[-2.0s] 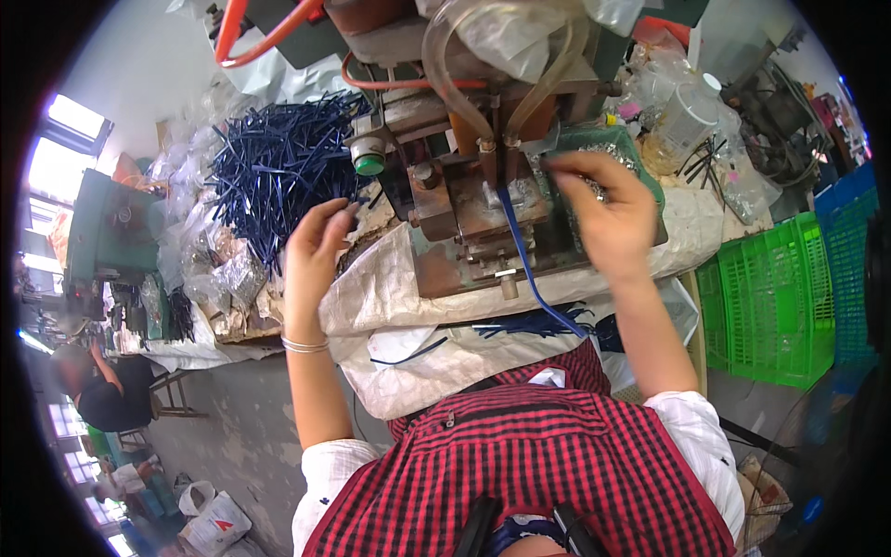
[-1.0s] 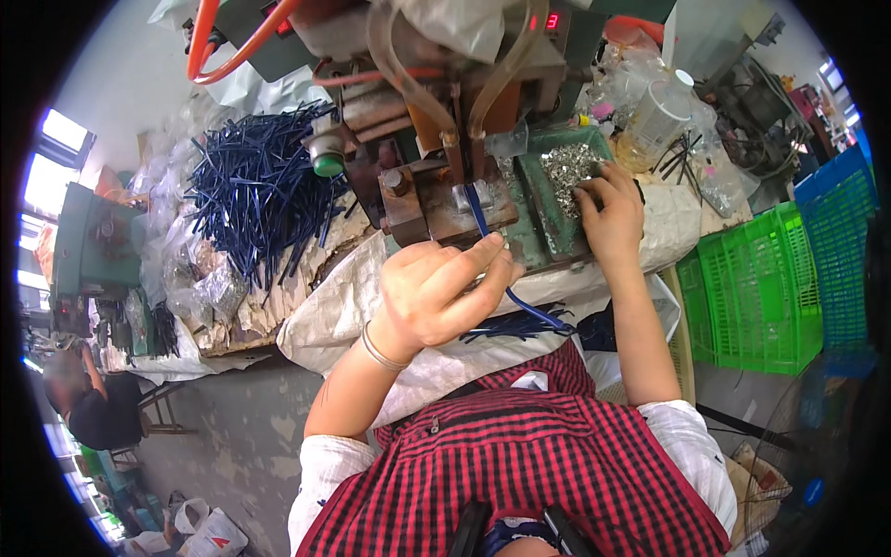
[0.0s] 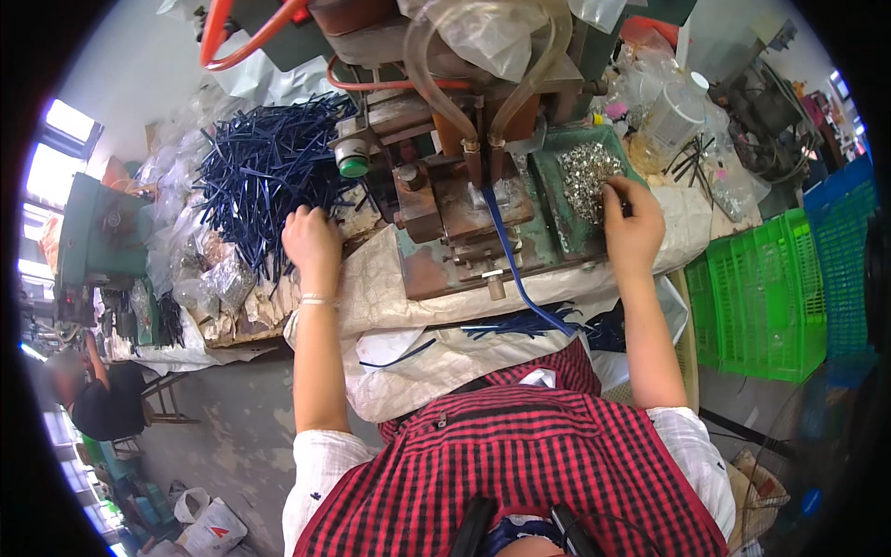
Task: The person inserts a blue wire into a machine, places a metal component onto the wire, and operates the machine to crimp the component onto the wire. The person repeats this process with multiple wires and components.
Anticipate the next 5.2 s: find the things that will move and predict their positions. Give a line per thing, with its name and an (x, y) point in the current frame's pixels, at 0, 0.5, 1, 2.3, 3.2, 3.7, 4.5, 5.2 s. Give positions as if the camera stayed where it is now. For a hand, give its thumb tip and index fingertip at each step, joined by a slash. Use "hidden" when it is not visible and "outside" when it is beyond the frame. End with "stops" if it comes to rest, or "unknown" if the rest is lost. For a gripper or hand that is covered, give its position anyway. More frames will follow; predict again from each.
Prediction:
blue wire strip: hidden (308, 221) (388, 249) (515, 278) (520, 270) (520, 270) hidden hidden
blue wire strip: hidden hidden hidden hidden hidden (323, 214) (524, 278) (533, 266)
left hand: (329, 218)/(323, 222) (302, 222)/(298, 209) (385, 241)/(376, 251) (508, 257)/(521, 251) (304, 238)/(305, 239) (320, 224)/(316, 221) (508, 263)/(514, 260) (322, 198)/(318, 196)
right hand: (612, 191)/(612, 183) (610, 180)/(615, 177) (595, 163)/(583, 159) (601, 184)/(607, 180) (585, 159)/(583, 147) (520, 169)/(523, 148) (589, 186)/(596, 166) (583, 165)/(586, 157)

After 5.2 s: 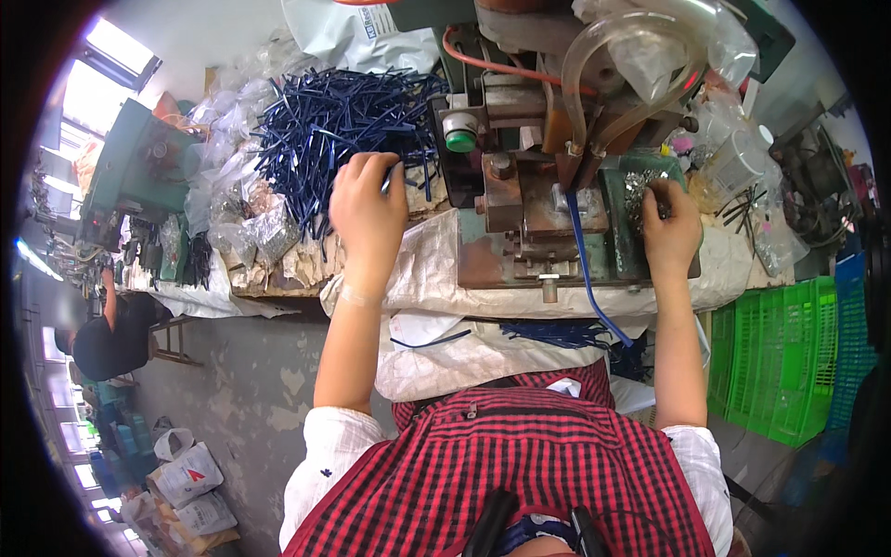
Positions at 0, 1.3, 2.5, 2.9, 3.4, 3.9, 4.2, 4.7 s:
blue wire strip: hidden (558, 304) (590, 279) (590, 279) hidden hidden hidden hidden
blue wire strip: hidden hidden hidden (347, 157) (402, 128) (571, 287) (592, 277) (657, 251)
left hand: (397, 166)/(394, 164) (573, 278)/(576, 264) (433, 147)/(431, 143) (361, 165)/(359, 148) (445, 117)/(440, 107) (584, 264)/(595, 259) (580, 265)/(592, 259) (434, 105)/(433, 104)
right hand: (650, 192)/(654, 186) (588, 214)/(602, 164) (657, 190)/(659, 190) (651, 208)/(652, 197) (578, 184)/(592, 153) (664, 214)/(670, 206) (679, 198)/(680, 191) (681, 200)/(682, 187)

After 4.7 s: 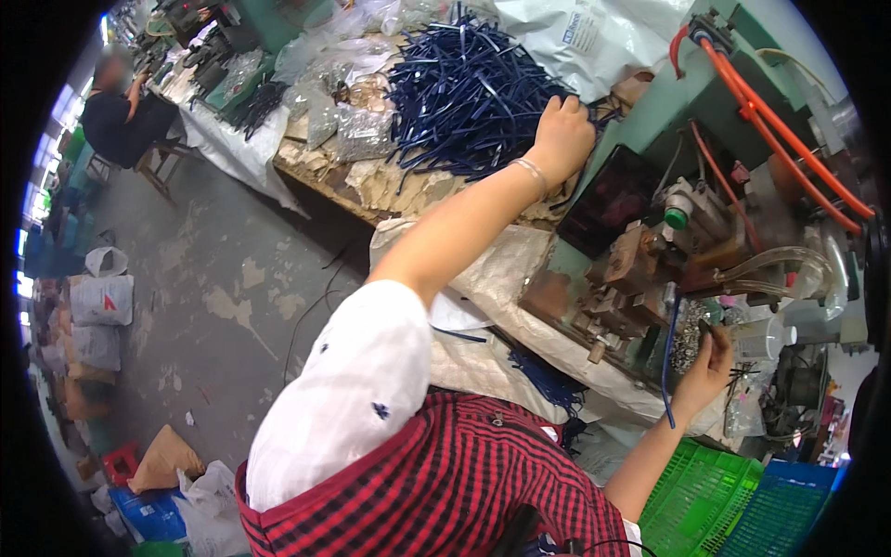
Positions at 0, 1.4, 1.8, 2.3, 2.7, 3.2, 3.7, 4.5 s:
blue wire strip: hidden hidden hidden hidden hidden (533, 192) (627, 362) (648, 360)
left hand: (579, 136)/(576, 133) (620, 365)/(635, 364) (634, 378)/(660, 376) (500, 213)/(508, 197) (417, 183)/(395, 181) (532, 195)/(525, 196) (630, 358)/(650, 346) (574, 301)/(591, 302)
right hand: (708, 338)/(713, 329) (676, 372)/(694, 357) (689, 339)/(694, 335) (693, 327)/(698, 327) (694, 342)/(700, 334) (680, 293)/(701, 285) (677, 317)/(701, 288) (692, 326)/(698, 324)

